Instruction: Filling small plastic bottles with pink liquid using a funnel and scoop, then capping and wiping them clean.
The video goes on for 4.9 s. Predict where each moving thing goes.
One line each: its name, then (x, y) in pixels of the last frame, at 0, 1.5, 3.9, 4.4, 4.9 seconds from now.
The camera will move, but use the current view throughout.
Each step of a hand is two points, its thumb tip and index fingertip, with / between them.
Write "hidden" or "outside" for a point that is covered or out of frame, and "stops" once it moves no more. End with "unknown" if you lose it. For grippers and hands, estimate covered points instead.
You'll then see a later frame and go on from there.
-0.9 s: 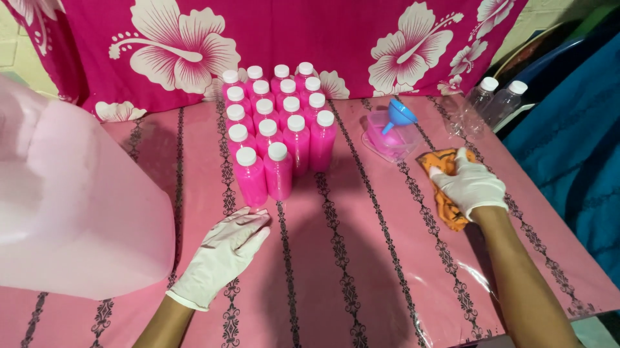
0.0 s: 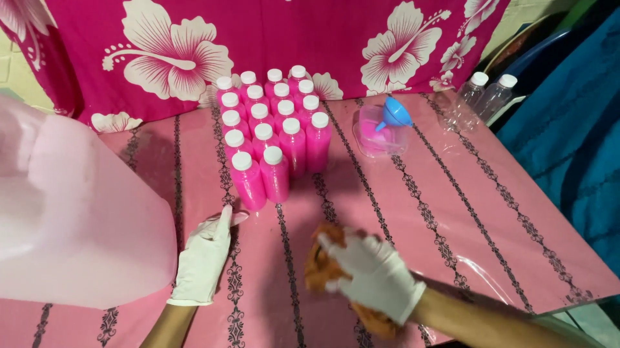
orange patterned cloth: (341, 277) (420, 264) (489, 176) (499, 173) (496, 177)
left hand: (231, 227)/(238, 207) (241, 232)/(253, 208) unknown
right hand: (330, 279)/(325, 235) (406, 271)/(411, 226) (452, 165)/(460, 138) (455, 151)/(458, 155) (315, 231)/(339, 227)

